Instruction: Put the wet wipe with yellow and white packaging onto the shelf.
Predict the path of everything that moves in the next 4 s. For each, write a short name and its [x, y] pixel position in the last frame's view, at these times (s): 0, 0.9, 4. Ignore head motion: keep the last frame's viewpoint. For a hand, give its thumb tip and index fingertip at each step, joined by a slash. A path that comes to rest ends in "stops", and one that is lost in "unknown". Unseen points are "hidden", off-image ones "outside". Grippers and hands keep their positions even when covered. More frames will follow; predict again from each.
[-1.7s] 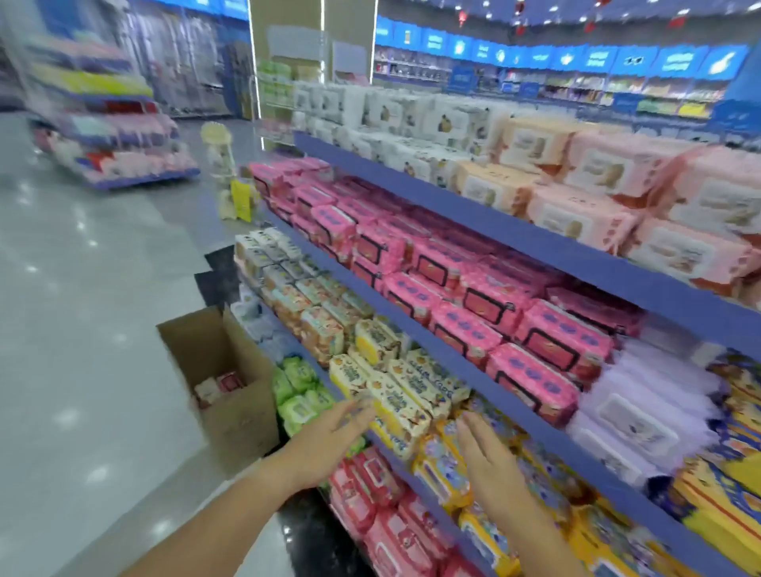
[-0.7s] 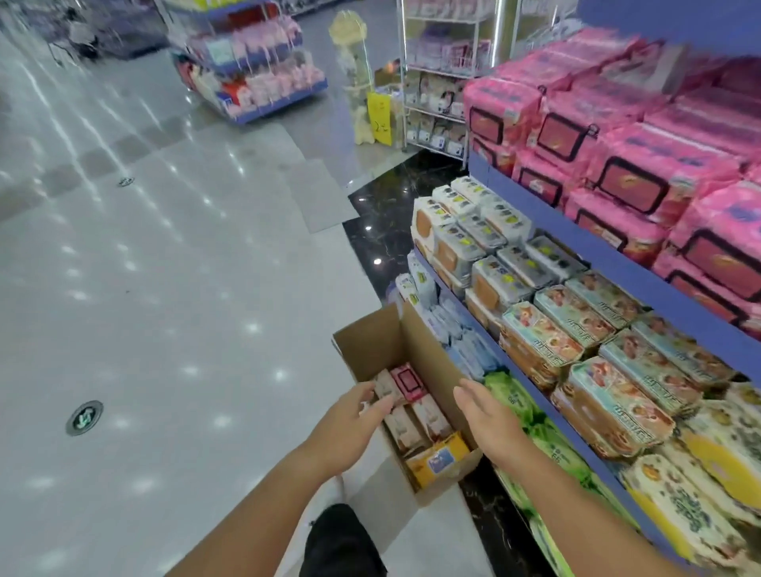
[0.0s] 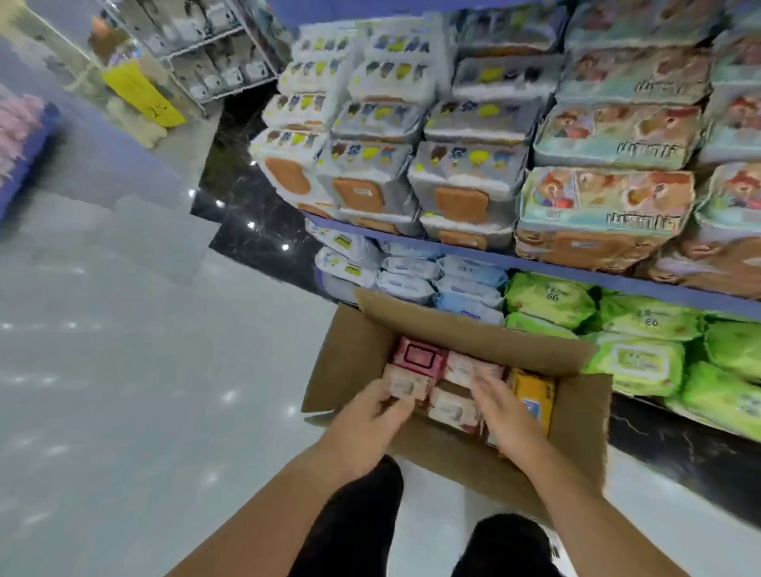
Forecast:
yellow wet wipe pack: [531, 401] [519, 409] [415, 369]
left hand: [414, 389]/[416, 384] [444, 362]/[434, 353] [412, 364]/[404, 334]
right hand: [475, 381]/[479, 372] [495, 418]/[537, 424] [502, 414]/[516, 401]

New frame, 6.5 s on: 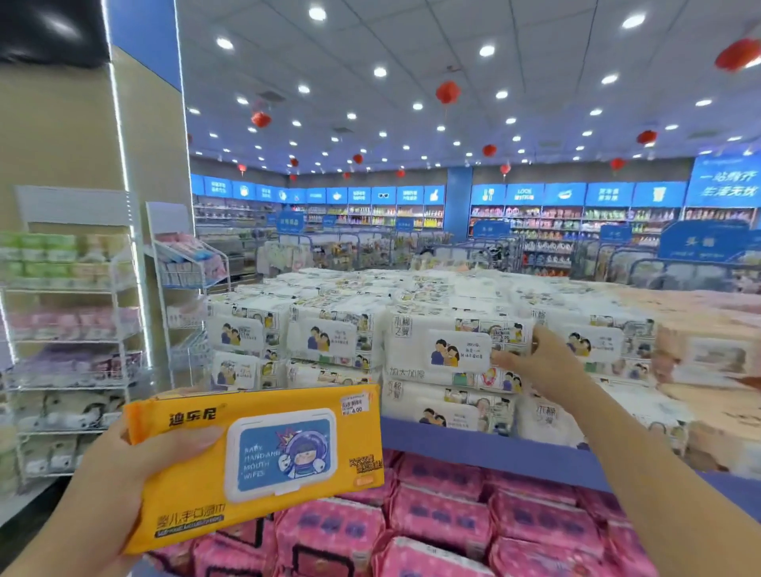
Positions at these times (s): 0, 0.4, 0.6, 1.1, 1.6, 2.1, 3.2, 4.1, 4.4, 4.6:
yellow wet wipe pack: hidden [354, 438] [389, 436] [553, 485] outside hidden outside outside outside outside
right hand: [481, 351]/[516, 342] [487, 365]/[519, 364] [506, 380]/[489, 398] outside/[750, 541] unknown

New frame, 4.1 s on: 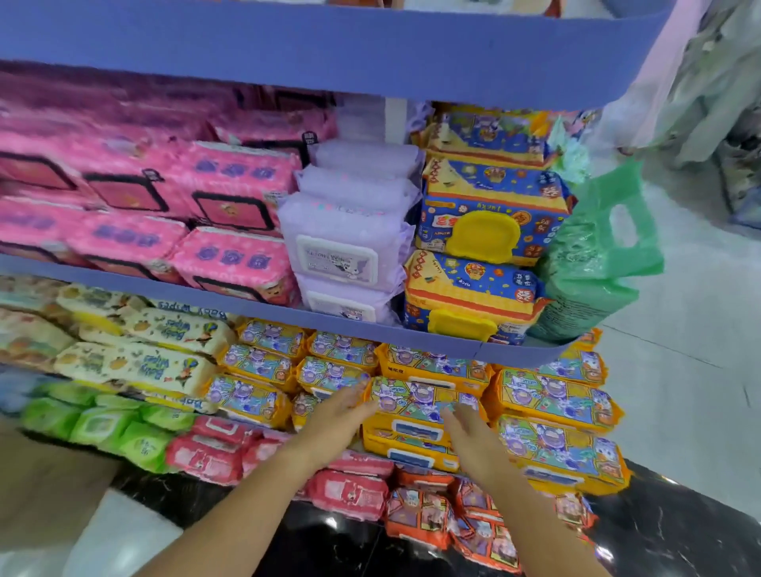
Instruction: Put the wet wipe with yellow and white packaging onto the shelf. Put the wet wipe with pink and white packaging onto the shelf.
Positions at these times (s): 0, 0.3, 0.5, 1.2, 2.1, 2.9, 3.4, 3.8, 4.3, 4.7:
yellow wet wipe pack: [419, 413] [438, 415] stops
pale pink and white wet wipe pack: hidden hidden hidden [44, 463] [44, 463] [44, 463] [38, 471] [36, 471] [22, 474] outside
left hand: [376, 397]/[364, 380] [232, 423]/[240, 420] [45, 466]/[88, 471] outside outside outside outside outside outside outside
right hand: [436, 403]/[447, 398] [323, 406]/[338, 394] [176, 438]/[207, 414] outside outside [28, 471]/[54, 475] [40, 466]/[48, 471] [21, 467]/[46, 474] [9, 474]/[27, 477] outside

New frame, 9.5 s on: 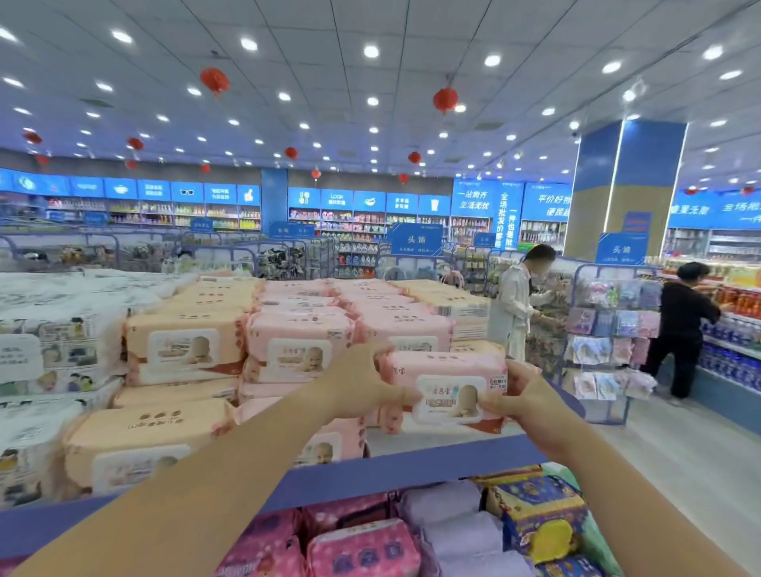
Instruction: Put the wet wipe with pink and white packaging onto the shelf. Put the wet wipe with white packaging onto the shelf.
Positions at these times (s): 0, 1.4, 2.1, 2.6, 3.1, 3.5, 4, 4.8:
pale pink and white wet wipe pack: [442, 390] [415, 418] stops
left hand: [425, 397]/[397, 342] [318, 507]/[317, 463] unknown
right hand: [477, 403]/[472, 363] [448, 482]/[453, 455] unknown

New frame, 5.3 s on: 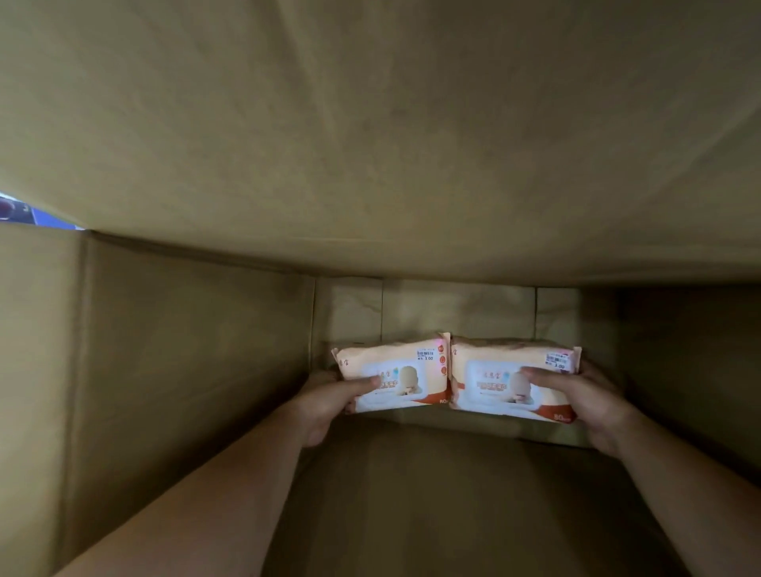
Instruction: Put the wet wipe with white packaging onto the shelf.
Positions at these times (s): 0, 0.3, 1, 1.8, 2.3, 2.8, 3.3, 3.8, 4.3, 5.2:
peach and white wet wipe pack: [392, 375] [397, 373] outside hidden hidden hidden hidden hidden hidden hidden

